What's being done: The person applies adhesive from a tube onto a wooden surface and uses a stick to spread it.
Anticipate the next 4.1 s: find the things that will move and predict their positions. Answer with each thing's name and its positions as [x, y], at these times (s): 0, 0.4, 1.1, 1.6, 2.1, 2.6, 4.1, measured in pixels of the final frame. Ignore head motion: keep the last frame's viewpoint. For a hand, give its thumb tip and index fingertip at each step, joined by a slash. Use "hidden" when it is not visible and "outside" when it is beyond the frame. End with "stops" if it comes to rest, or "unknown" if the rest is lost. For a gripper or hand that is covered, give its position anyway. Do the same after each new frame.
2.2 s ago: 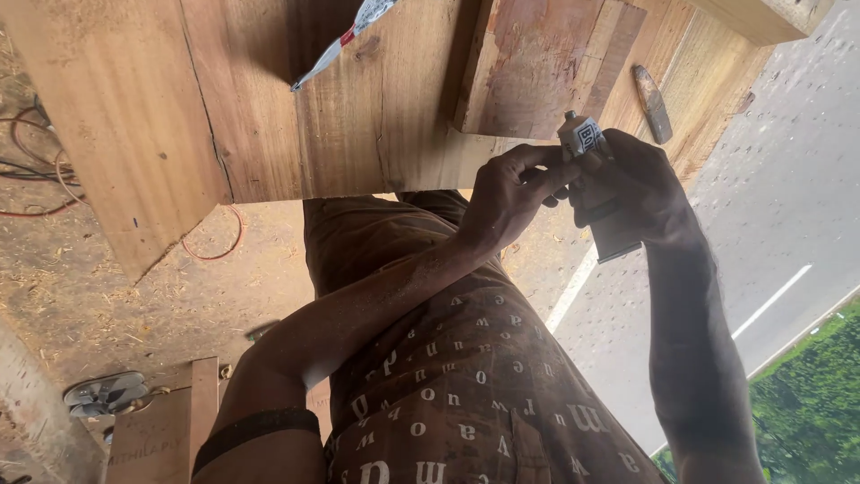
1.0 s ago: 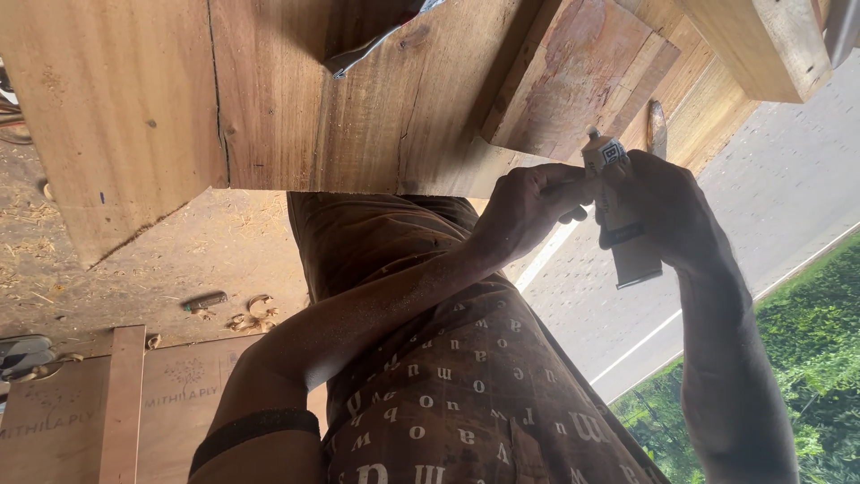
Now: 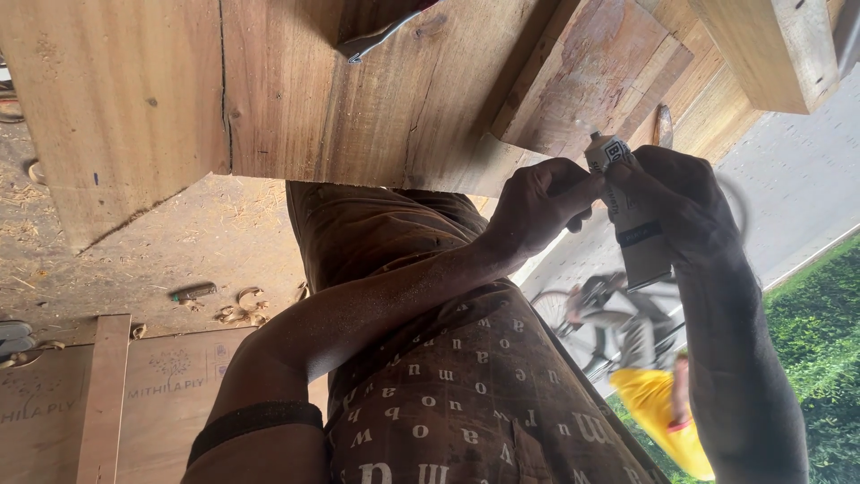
white adhesive tube: [629, 210] [630, 210] [632, 214] [631, 213] [627, 201] [622, 193] [639, 220]
left hand: [599, 183]/[591, 200] [602, 182]/[594, 191] [602, 174]/[597, 193] [603, 174]/[600, 193] [598, 170]/[600, 184] [614, 200]/[606, 195] [605, 188]/[605, 197]
right hand: [620, 169]/[615, 187] [627, 164]/[615, 184] [629, 164]/[617, 179] [628, 164]/[619, 175] [634, 181]/[620, 177] [626, 195]/[625, 204] [629, 179]/[623, 183]

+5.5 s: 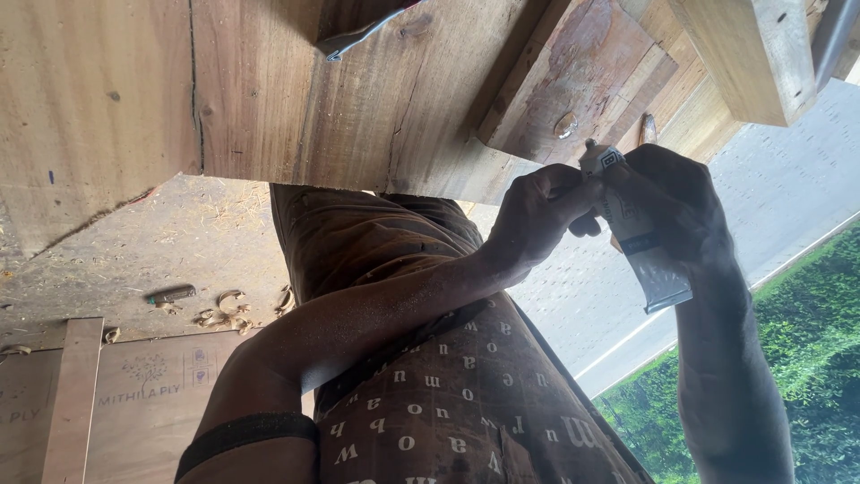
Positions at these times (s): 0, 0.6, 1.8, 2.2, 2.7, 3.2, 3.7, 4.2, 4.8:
white adhesive tube: [633, 226] [637, 222] [596, 242] [550, 241] [487, 272] [495, 313] [507, 338] [533, 338] [505, 234]
blue tube cap: hidden hidden outside outside outside [586, 303] [616, 324] [605, 297] [571, 182]
left hand: [597, 186]/[595, 197] [597, 181]/[597, 198] [619, 246]/[619, 202] [568, 257]/[569, 206] [512, 283]/[508, 217] [539, 322]/[566, 243] [547, 343]/[593, 276] [570, 352]/[586, 280] [544, 242]/[534, 144]
right hand: [608, 203]/[603, 176] [613, 186]/[600, 177] [600, 227]/[609, 206] [606, 232]/[608, 220] [532, 32]/outside [609, 302]/[625, 294] [614, 339]/[632, 322] [664, 309]/[613, 278] [619, 238]/[558, 190]

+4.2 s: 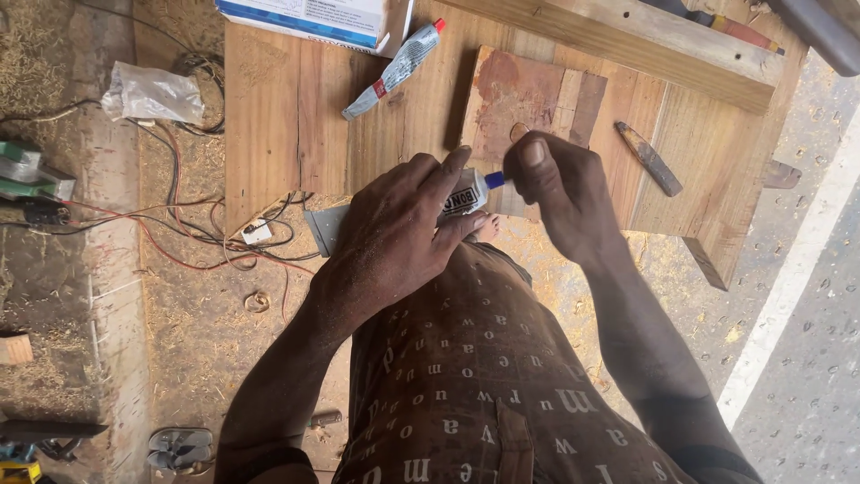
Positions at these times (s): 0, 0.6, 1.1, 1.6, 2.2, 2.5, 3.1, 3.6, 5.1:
white adhesive tube: [433, 204] [421, 157] [464, 40] [371, 65] [381, 41] hidden hidden hidden hidden
grey hardener tube with red stripe: [395, 71] [395, 71] [395, 71] [395, 71] [395, 71] [395, 71] [397, 73] [492, 191] [565, 205]
blue tube cap: [494, 179] [454, 117] [404, 12] hidden hidden hidden hidden hidden hidden
red tube cap: [441, 24] [441, 24] [441, 24] [441, 24] [441, 24] [441, 24] [416, 8] [480, 144] [529, 167]
white and blue adhesive box: [316, 19] [316, 19] outside [294, 30] outside [294, 4] outside outside hidden
left hand: [477, 225]/[454, 153] [448, 157]/[423, 102] [351, 63]/outside [314, 108]/outside [315, 96]/outside [334, 99]/outside [325, 30]/outside [487, 140]/[492, 126] [534, 129]/[536, 132]
right hand: [515, 158]/[510, 174] [483, 132]/[464, 135] [488, 61]/[485, 47] [420, 69]/[392, 55] [404, 61]/[412, 50] [369, 74]/[370, 59] [401, 42]/[419, 55] [489, 180]/[494, 169] [556, 196]/[565, 183]

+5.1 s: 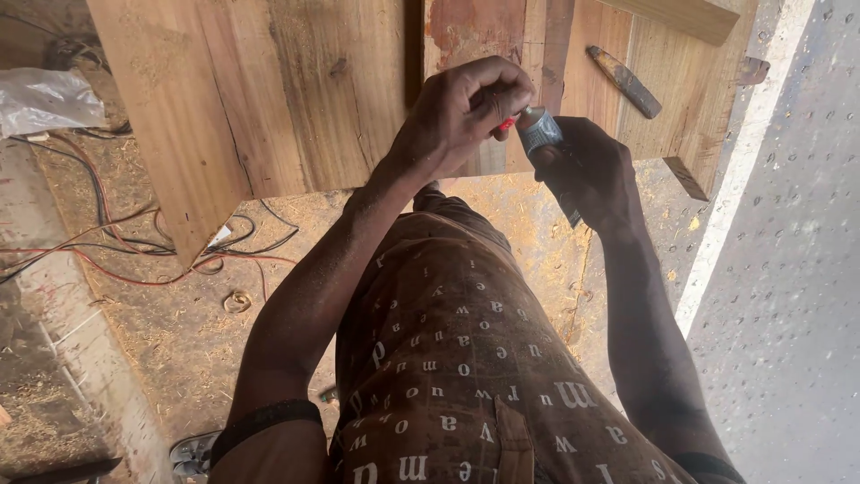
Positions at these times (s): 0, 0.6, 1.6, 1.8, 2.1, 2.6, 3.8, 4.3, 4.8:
grey hardener tube with red stripe: [548, 156] [511, 120] [511, 108] [510, 108] [507, 105] [505, 108] [506, 109] [512, 117] [507, 106]
left hand: [511, 85]/[512, 88] [433, 88]/[435, 78] [528, 121]/[540, 134] [529, 122]/[540, 131] [540, 125]/[544, 140] [529, 120]/[539, 133] [535, 119]/[545, 131] [523, 117]/[545, 136] [531, 114]/[548, 133]
right hand: [542, 153]/[547, 134] [532, 117]/[551, 136] [536, 103]/[547, 126] [535, 104]/[549, 123] [528, 89]/[553, 119] [523, 90]/[548, 119] [523, 88]/[544, 119] [539, 114]/[548, 125] [529, 102]/[534, 123]

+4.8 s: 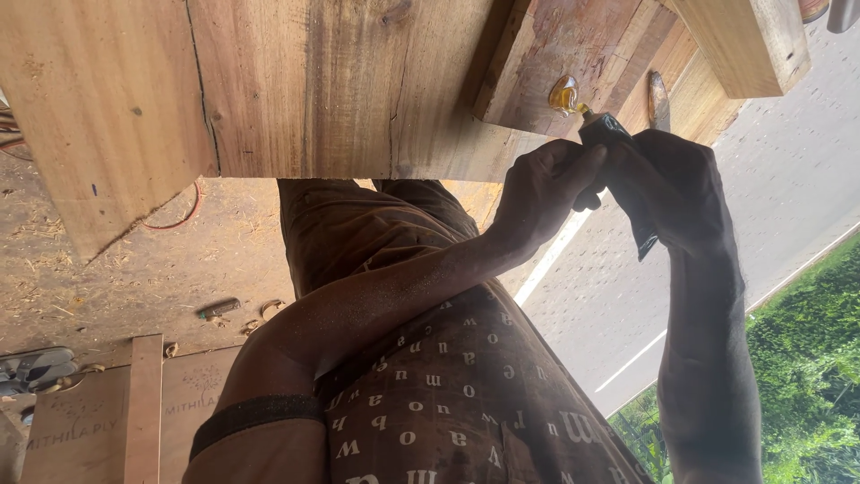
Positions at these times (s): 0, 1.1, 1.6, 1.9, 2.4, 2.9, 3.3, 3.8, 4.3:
grey hardener tube with red stripe: [623, 180] [579, 178] [470, 183] [480, 212] [366, 181] [393, 158] [497, 229] [522, 308] [539, 333]
red tube cap: hidden hidden hidden hidden hidden outside [654, 235] [631, 299] [661, 355]
left hand: [598, 154]/[596, 170] [594, 188]/[580, 164] [500, 199]/[483, 149] [502, 223]/[489, 174] [414, 196]/[387, 143] [443, 190]/[442, 98] [523, 252]/[562, 181] [547, 323]/[580, 270] [553, 352]/[596, 298]
right hand: [621, 159]/[611, 178] [576, 182]/[572, 169] [606, 191]/[602, 177] [575, 8]/outside outside [597, 8]/outside [662, 261]/[676, 212] [641, 325]/[638, 274] [731, 421]/[665, 293]

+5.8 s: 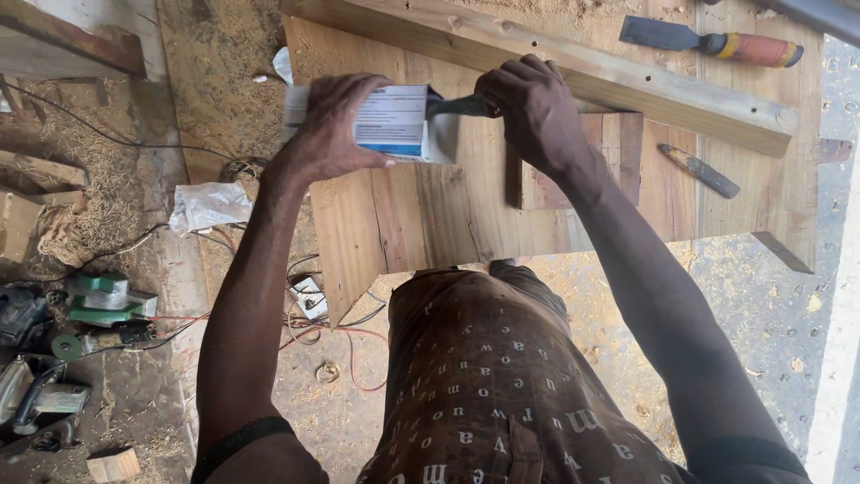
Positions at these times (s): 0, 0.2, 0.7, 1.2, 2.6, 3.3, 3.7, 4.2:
grey hardener tube with red stripe: [464, 106] [464, 114] outside hidden hidden hidden hidden hidden
white and blue adhesive box: [365, 122] [378, 116] outside hidden hidden hidden hidden hidden
flat pointed mixing stick: [699, 171] [699, 171] [699, 171] [699, 171] [587, 220] [590, 226] [579, 217] [579, 209]
left hand: [388, 177]/[383, 82] [410, 179]/[406, 74] [403, 68]/outside unknown
right hand: [488, 95]/[484, 96] [476, 91]/[477, 71] [578, 60]/[588, 30] [729, 224]/[717, 226] [593, 241]/[594, 222] [591, 242]/[595, 224] [584, 239]/[589, 222] [586, 233]/[590, 217]

